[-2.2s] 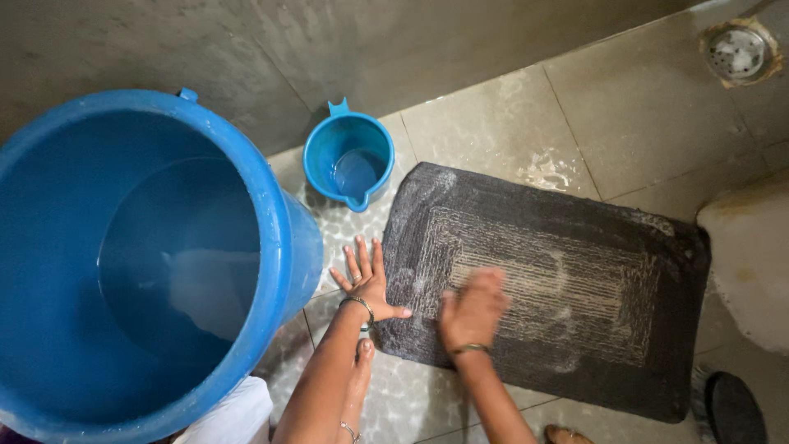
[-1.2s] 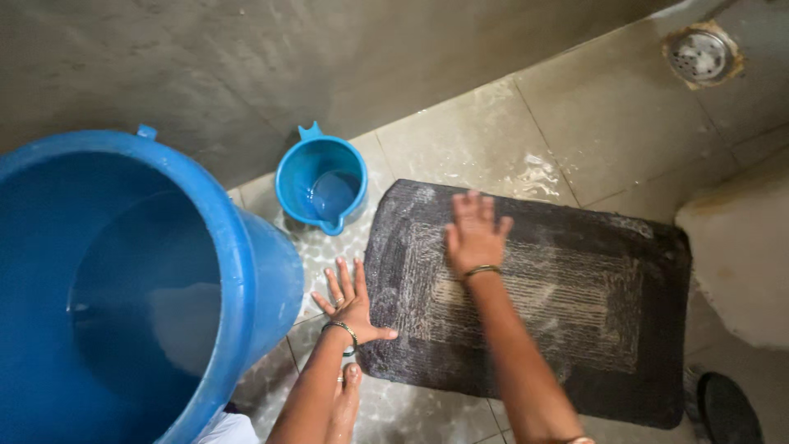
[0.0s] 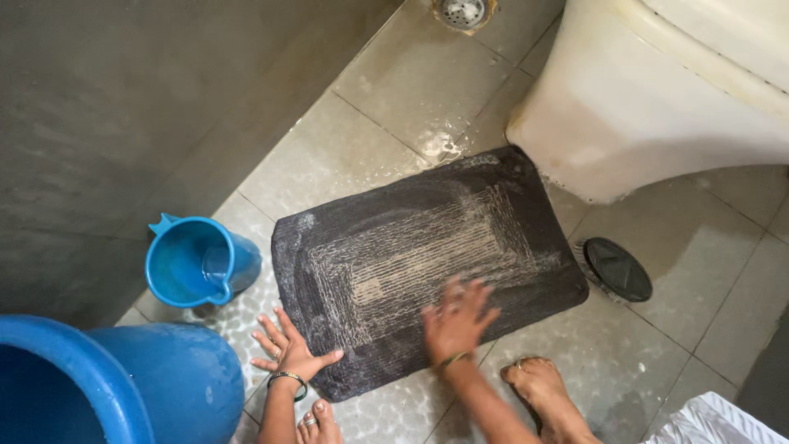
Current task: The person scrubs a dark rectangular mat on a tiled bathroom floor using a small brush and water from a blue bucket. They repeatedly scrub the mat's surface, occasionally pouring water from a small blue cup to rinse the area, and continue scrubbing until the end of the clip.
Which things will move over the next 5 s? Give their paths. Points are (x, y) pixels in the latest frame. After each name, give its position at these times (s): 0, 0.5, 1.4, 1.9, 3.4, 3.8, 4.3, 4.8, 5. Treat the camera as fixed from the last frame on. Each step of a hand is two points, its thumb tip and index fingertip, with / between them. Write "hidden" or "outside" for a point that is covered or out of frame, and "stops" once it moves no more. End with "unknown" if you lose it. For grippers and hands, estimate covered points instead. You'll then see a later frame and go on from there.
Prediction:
right hand: (426, 305)/(458, 275) (514, 272)/(562, 267) (423, 289)/(436, 250) (497, 258)/(543, 244) (490, 188)/(512, 159) (445, 200)/(468, 172) (413, 242)/(420, 204) (310, 307)/(297, 273) (342, 283)/(347, 243)

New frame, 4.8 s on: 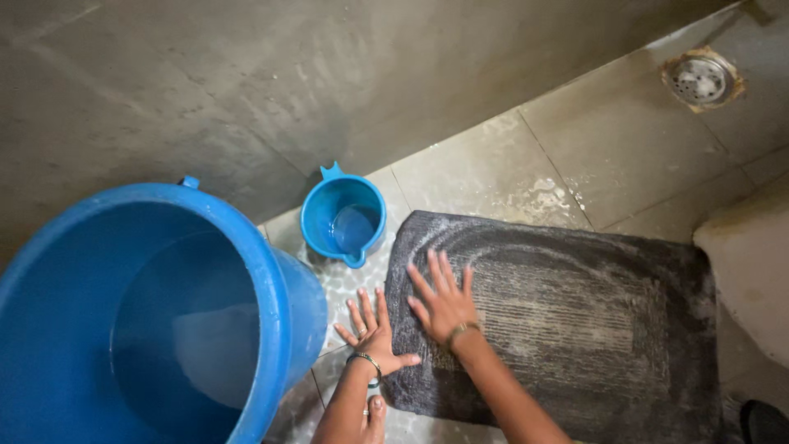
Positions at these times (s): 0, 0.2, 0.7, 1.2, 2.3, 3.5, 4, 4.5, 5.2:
small blue plastic mug: (343, 217) (343, 217) (343, 217) (343, 217) (343, 217) (351, 215) (460, 253) (361, 216) (340, 238)
left hand: (418, 362)/(375, 289) (419, 362)/(374, 289) (419, 366)/(374, 291) (418, 365)/(372, 293) (384, 390)/(379, 297) (366, 238)/(355, 240) (434, 285)/(402, 243) (368, 247)/(344, 232) (491, 407)/(486, 367)
right hand: (409, 300)/(410, 263) (448, 291)/(467, 255) (395, 282)/(393, 242) (396, 307)/(379, 275) (438, 403)/(435, 364) (501, 402)/(534, 376) (514, 286)/(506, 285) (456, 309)/(448, 318) (599, 430)/(589, 382)

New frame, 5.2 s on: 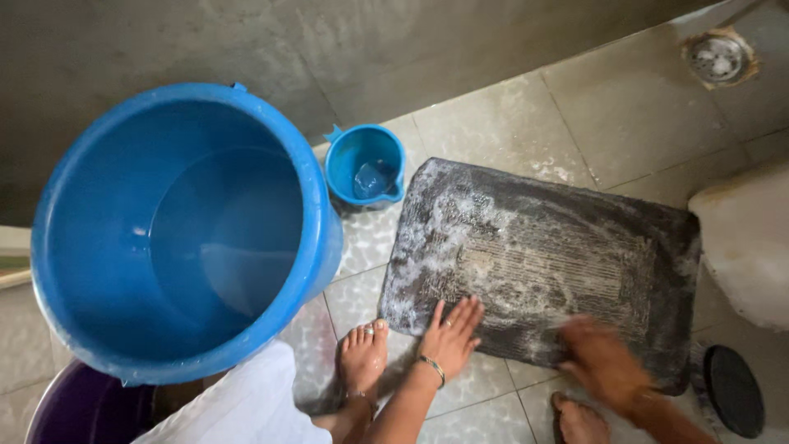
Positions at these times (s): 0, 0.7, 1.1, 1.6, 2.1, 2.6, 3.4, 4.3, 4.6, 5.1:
black oval scrub brush: (732, 390) (536, 307) (393, 321) (390, 287) (395, 267) (416, 329) (475, 278) (501, 274) (497, 296) (532, 246)
left hand: (477, 339)/(478, 304) (383, 322)/(353, 259) (377, 327)/(354, 262) (383, 326)/(351, 263) (390, 321)/(352, 265) (388, 304)/(354, 261) (388, 306)/(355, 260) (386, 290)/(357, 252) (454, 311)/(440, 252) (437, 337)/(428, 254)
right hand: (570, 366)/(568, 327) (537, 329)/(557, 288) (411, 335)/(390, 297) (417, 310)/(389, 273) (418, 289)/(394, 250) (434, 348)/(409, 309) (488, 298)/(472, 260) (486, 291)/(512, 253) (466, 300)/(483, 271) (504, 253)/(511, 225)

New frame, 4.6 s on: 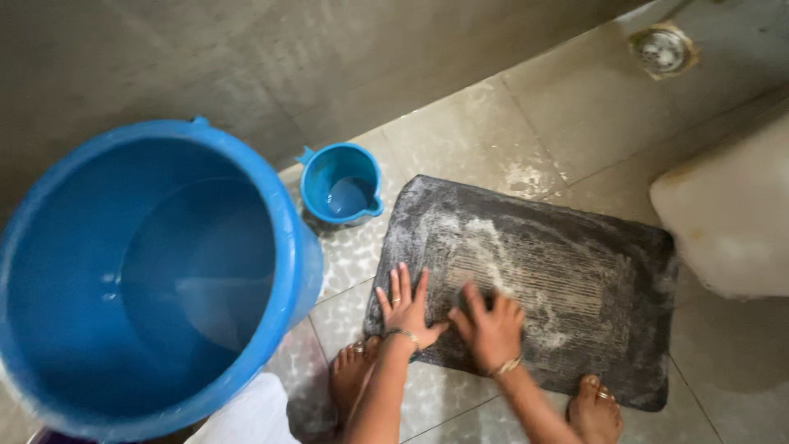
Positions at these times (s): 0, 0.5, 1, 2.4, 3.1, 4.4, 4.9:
black oval scrub brush: (483, 311) (511, 259) (482, 306) (519, 344) (506, 349) (659, 337) (669, 391)
dark rectangular mat: (524, 286) (524, 286) (524, 286) (524, 286) (524, 286) (511, 278) (506, 285)
left hand: (442, 326)/(422, 268) (428, 356)/(410, 271) (427, 359)/(412, 273) (423, 355)/(409, 271) (421, 352)/(406, 268) (419, 351)/(404, 267) (398, 340)/(401, 263)
right hand: (452, 314)/(466, 283) (485, 261)/(489, 233) (453, 317)/(449, 286) (494, 346)/(504, 310) (484, 344)/(504, 312) (638, 327)/(673, 319) (634, 361)/(661, 351)

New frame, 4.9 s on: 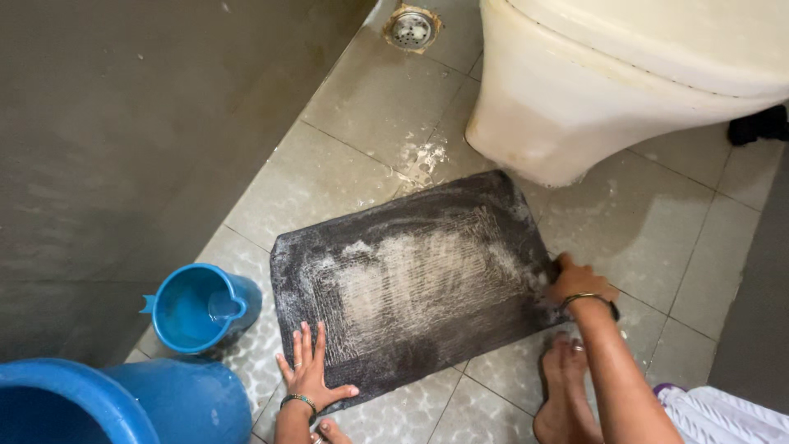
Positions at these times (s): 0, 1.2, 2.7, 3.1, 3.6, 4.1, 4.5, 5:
black oval scrub brush: (579, 289) (531, 267) (449, 262) (400, 200) (401, 299) (353, 243) (345, 268) (317, 306)
dark rectangular mat: (414, 286) (405, 273) stops
left hand: (357, 396)/(319, 324) (358, 390)/(320, 320) (358, 396)/(321, 323) (356, 402)/(320, 325) (357, 400)/(319, 325) (359, 403)/(323, 325) (360, 401)/(326, 325) (359, 396)/(333, 336)
right hand: (544, 282)/(557, 260) (502, 308)/(490, 275) (415, 290)/(413, 262) (363, 211)/(370, 189) (363, 329)/(360, 302) (309, 250)/(320, 227) (307, 288)/(307, 264) (280, 332)/(283, 299)

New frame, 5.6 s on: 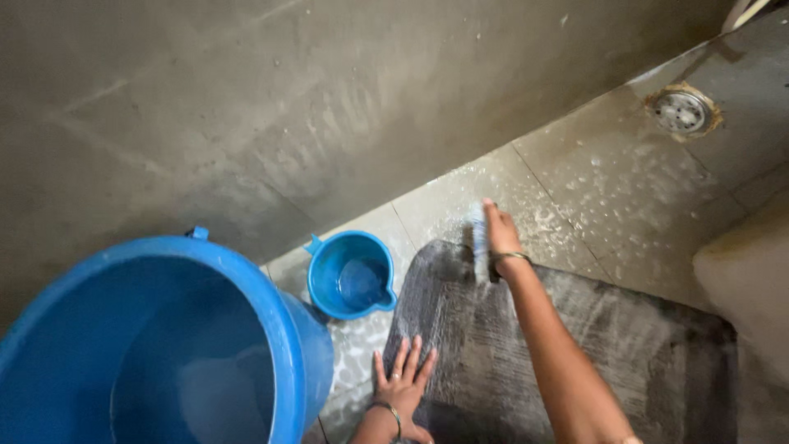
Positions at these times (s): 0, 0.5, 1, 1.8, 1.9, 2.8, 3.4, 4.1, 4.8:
black oval scrub brush: (485, 242) (496, 316) (492, 278) (519, 273) (609, 288) (641, 315) (525, 312) (627, 348) (669, 390)
left hand: (429, 443)/(430, 350) (441, 394)/(434, 361) (437, 313)/(431, 277) (449, 329)/(422, 270) (448, 328)/(421, 268) (448, 328)/(422, 269) (448, 328)/(421, 267) (446, 326)/(420, 273) (467, 425)/(455, 321)
right hand: (484, 203)/(482, 219) (483, 283)/(499, 281) (472, 286)/(479, 249) (500, 279)/(513, 245) (584, 291)/(602, 256) (614, 316)/(629, 284) (502, 314)/(513, 279) (598, 349)/(620, 314) (636, 387)/(662, 355)

